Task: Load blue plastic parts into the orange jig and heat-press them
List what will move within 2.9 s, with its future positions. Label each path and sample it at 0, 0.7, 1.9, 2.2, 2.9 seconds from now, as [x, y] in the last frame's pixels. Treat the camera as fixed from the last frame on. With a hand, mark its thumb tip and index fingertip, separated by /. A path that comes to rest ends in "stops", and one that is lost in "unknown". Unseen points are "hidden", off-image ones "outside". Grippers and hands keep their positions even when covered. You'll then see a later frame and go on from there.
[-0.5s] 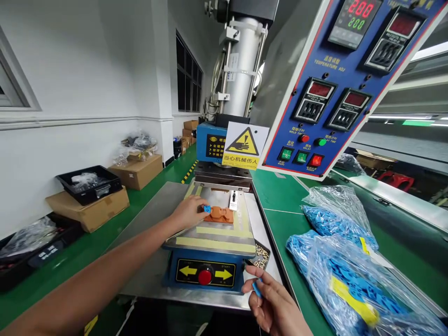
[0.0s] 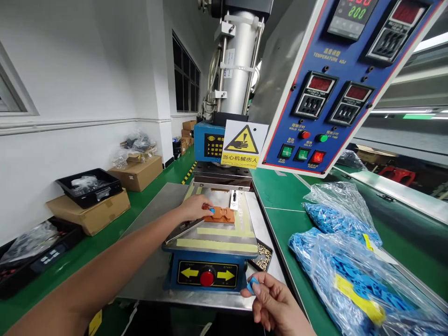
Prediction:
small blue plastic part: [253, 284] [248, 255] [216, 208] stops
right hand: [253, 282]/[251, 285] [250, 257]/[249, 258] [222, 210]/[221, 207] [223, 211]/[222, 209] [225, 211]/[223, 203]

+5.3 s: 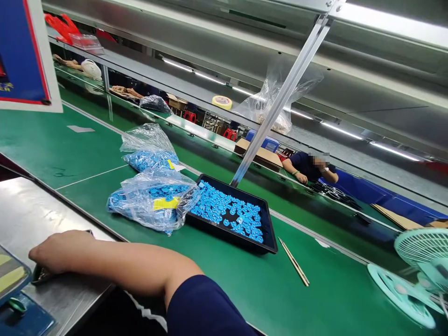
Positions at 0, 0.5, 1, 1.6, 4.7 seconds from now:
small black tray of brass inserts: [46, 268] [55, 260] [76, 241] stops
right hand: [45, 269]/[45, 268] [53, 254]/[60, 247] [79, 235]/[90, 229] [71, 236]/[72, 233] outside

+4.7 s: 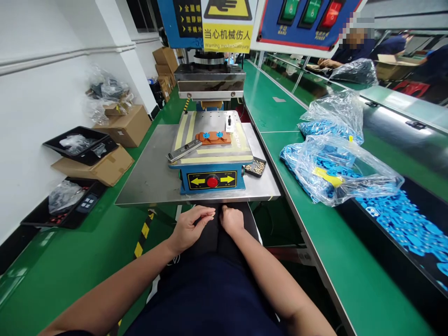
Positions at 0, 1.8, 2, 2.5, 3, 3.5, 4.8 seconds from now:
handful of small brass inserts: hidden [233, 202] [238, 174] [232, 168] [233, 168] hidden hidden
left hand: [210, 217]/[216, 212] [206, 129]/[211, 132] [204, 129]/[208, 130] [229, 167]/[237, 164] [228, 167]/[236, 165] [211, 147]/[215, 148] [206, 132]/[210, 136]
right hand: [223, 213]/[223, 212] [234, 200]/[234, 208] [240, 174]/[237, 179] [234, 167]/[231, 172] [236, 167]/[229, 170] [234, 177]/[227, 182] [232, 189]/[226, 196]

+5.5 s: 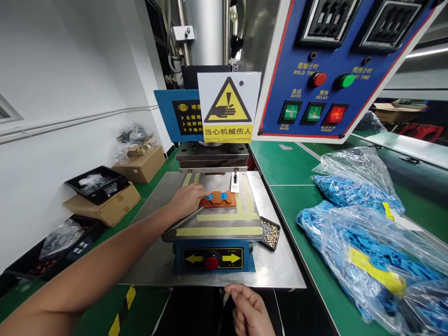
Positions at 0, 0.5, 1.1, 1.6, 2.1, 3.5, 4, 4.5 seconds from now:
handful of small brass inserts: hidden hidden [259, 289] [260, 295] [267, 303] [265, 316] [266, 313] [267, 292]
left hand: [202, 195]/[212, 197] [200, 200]/[205, 196] [254, 287]/[266, 291] [251, 275]/[262, 285] [243, 250]/[250, 253] [223, 192]/[224, 194] [220, 194]/[225, 193] [250, 264]/[255, 266]
right hand: [233, 288]/[226, 292] [262, 277]/[247, 273] [279, 270]/[260, 252] [278, 274]/[258, 261] [275, 285]/[260, 276] [268, 293]/[256, 289] [271, 290]/[256, 283] [290, 274]/[262, 256]

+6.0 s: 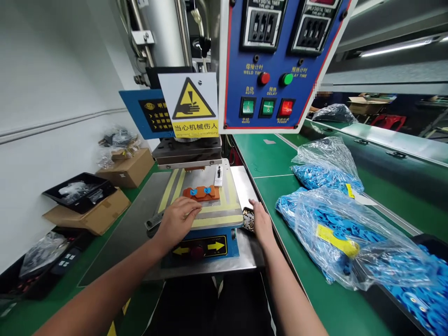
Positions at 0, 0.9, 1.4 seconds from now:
left hand: [200, 207]/[205, 209] [204, 188]/[207, 193] [203, 189]/[209, 192]
right hand: [256, 202]/[250, 199] [262, 225]/[255, 219] [264, 229]/[255, 224]

